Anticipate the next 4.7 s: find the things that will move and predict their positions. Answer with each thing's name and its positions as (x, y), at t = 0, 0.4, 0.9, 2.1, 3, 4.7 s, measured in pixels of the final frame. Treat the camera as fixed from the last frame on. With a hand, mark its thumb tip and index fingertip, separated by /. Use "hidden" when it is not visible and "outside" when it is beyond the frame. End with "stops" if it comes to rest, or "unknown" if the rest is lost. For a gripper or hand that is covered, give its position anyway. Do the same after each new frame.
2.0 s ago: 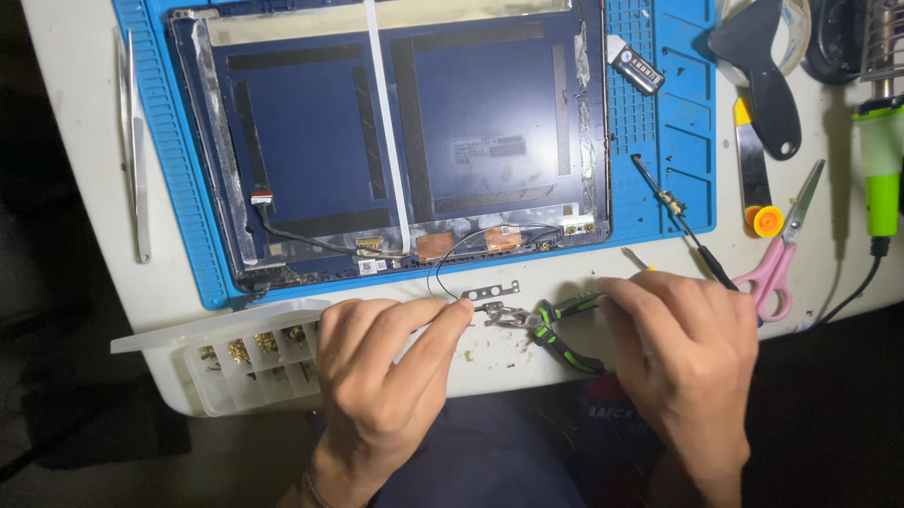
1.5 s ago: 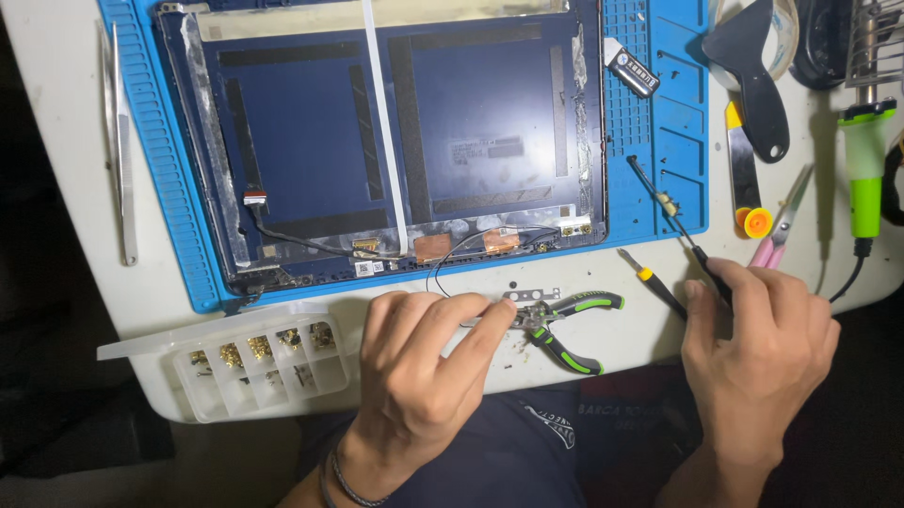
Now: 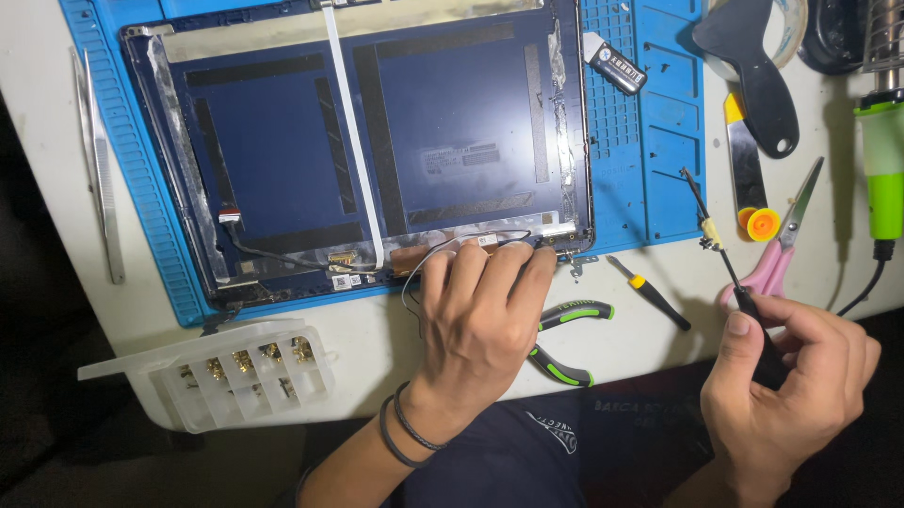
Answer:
black-handled screwdriver with taped shaft: (726, 261) (723, 260) (702, 284) (657, 358) (764, 297) (703, 276)
small metal hinge bracket: (572, 261) (573, 262) (569, 263) (551, 263) (577, 256) (582, 239)
left hand: (526, 243)/(543, 258) (529, 247)/(540, 256) (529, 257)/(542, 265) (549, 306)/(554, 297) (535, 260)/(557, 268) (553, 244)/(560, 258)
right hand: (750, 305)/(761, 313) (748, 307)/(757, 313) (732, 324)/(742, 323) (710, 378)/(712, 373) (860, 346)/(832, 341) (840, 317)/(775, 278)

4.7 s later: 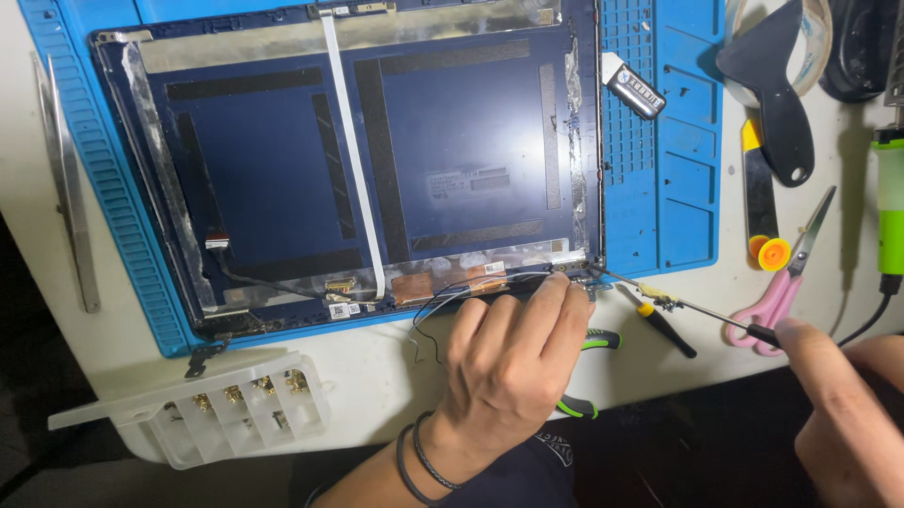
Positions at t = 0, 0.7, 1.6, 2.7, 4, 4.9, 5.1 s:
black-handled screwdriver with taped shaft: (713, 315) (678, 333) (651, 313) (665, 308) (636, 308) (640, 320) (622, 313)
right hand: (853, 364)/(789, 321) (771, 409)/(723, 345) (710, 324)/(723, 323) (729, 319)/(756, 329) (693, 340)/(731, 328) (705, 336)/(719, 335) (730, 324)/(713, 408)

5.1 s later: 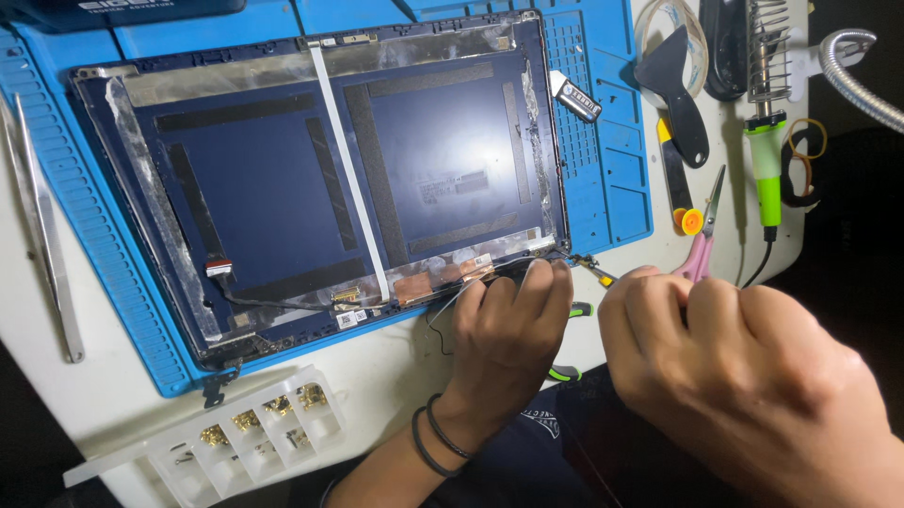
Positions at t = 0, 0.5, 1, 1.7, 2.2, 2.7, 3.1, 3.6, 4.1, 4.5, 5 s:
black-handled screwdriver with taped shaft: (603, 272) (627, 276) (594, 267) (690, 281) (685, 278) (679, 277) (574, 334) (589, 336) (598, 333) (604, 330) (586, 361)
tiny dark screw: hidden hidden hidden hidden hidden (495, 306) (495, 306) hidden hidden hidden (520, 344)
left hand: (541, 273)/(550, 267) (537, 269)/(545, 280) (539, 266)/(543, 280) (541, 266)/(563, 266) (557, 261)/(567, 268) (539, 321)/(546, 318) (488, 322)/(492, 328) (471, 297)/(480, 342) (485, 304)/(480, 332) (456, 289)/(471, 327) (509, 340)/(512, 342)
right hand: (685, 265)/(681, 332) (685, 286)/(691, 289) (715, 239)/(685, 348) (741, 293)/(735, 301) (733, 289)/(725, 289) (696, 296)/(700, 286) (586, 346)/(590, 331) (601, 354)/(603, 341) (610, 349)/(614, 338) (618, 348)/(621, 335) (618, 358)/(620, 357)

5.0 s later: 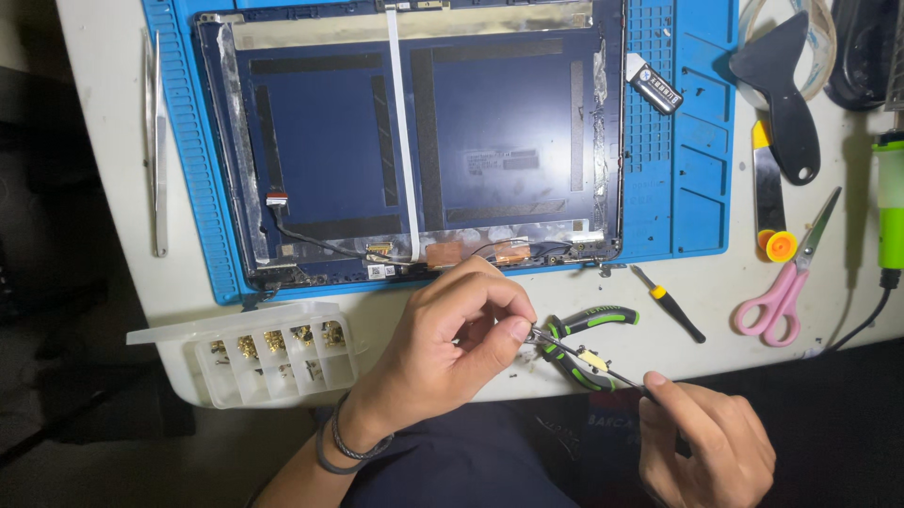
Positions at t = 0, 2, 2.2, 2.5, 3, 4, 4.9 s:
black-handled screwdriver with taped shaft: (617, 377) hidden (763, 341) (701, 333) (643, 318) (607, 312) (550, 304)
tiny dark screw: (534, 329) hidden (634, 295) (588, 281) (551, 267) hidden hidden
left hand: (522, 321)/(526, 325) (526, 180)/(521, 235) (569, 152)/(606, 179) (593, 179)/(611, 202) (575, 207)/(608, 218) (602, 204)/(632, 206) (608, 205)/(634, 204)

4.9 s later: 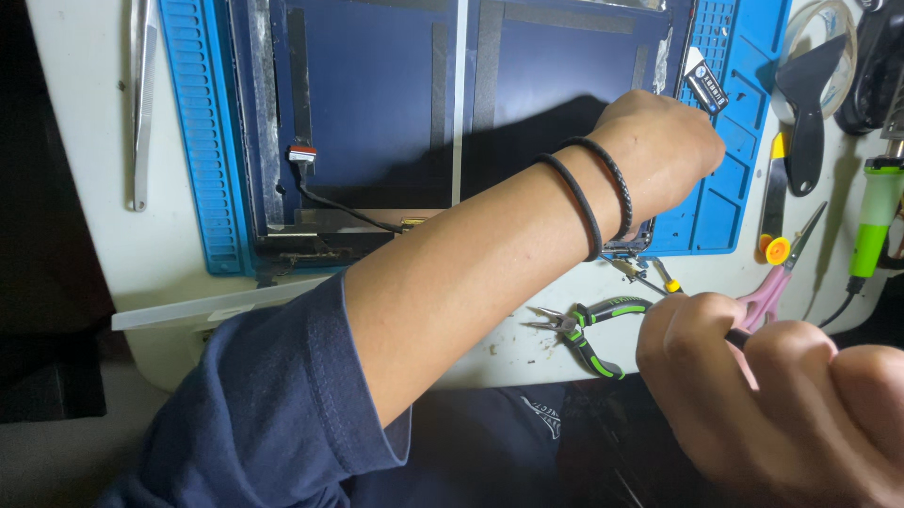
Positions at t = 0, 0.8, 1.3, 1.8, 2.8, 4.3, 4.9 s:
black-handled screwdriver with taped shaft: (653, 286) (653, 290) (669, 282) (656, 274) (642, 273) (642, 267) (725, 248)
left hand: (631, 190)/(656, 191) (625, 215)/(657, 189) (617, 213)/(653, 181) (625, 220)/(663, 173) (626, 210)/(655, 171) (618, 215)/(650, 163) (588, 203)/(592, 228)
right hand: (733, 355)/(731, 305) (753, 293)/(738, 309) (744, 266)/(753, 308) (751, 260)/(716, 277) (663, 265)/(722, 318) (796, 305)/(732, 363) (716, 278)/(729, 257)

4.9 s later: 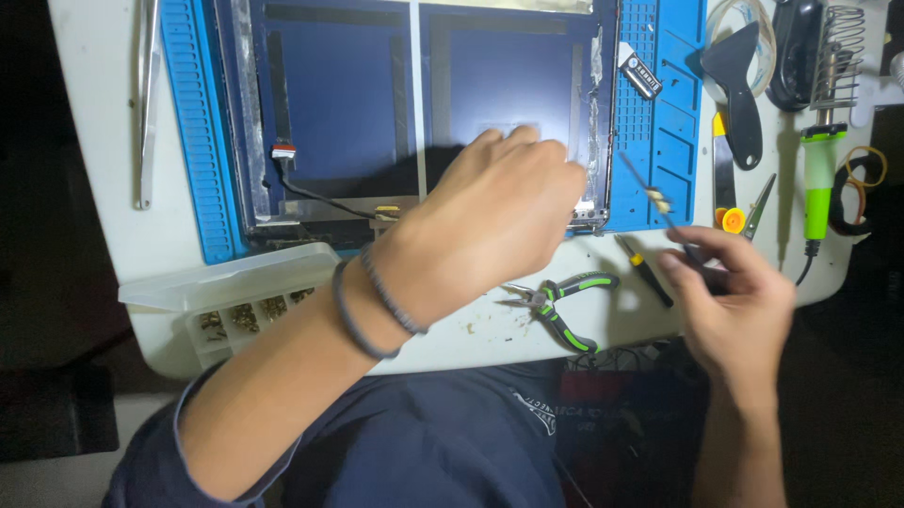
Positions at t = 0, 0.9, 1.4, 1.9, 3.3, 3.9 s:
black-handled screwdriver with taped shaft: (672, 226) (608, 205) (667, 265) (631, 242) (587, 236) (571, 242)
left hand: (537, 190)/(545, 214) (540, 231)/(527, 216) (532, 219)/(531, 207) (523, 211)/(524, 220) (505, 212)/(525, 230) (515, 223)/(531, 236)
right hand: (669, 254)/(677, 233) (612, 223)/(611, 222) (748, 265)/(721, 270) (685, 287)/(683, 240) (651, 208)/(648, 238) (609, 255)/(631, 240)

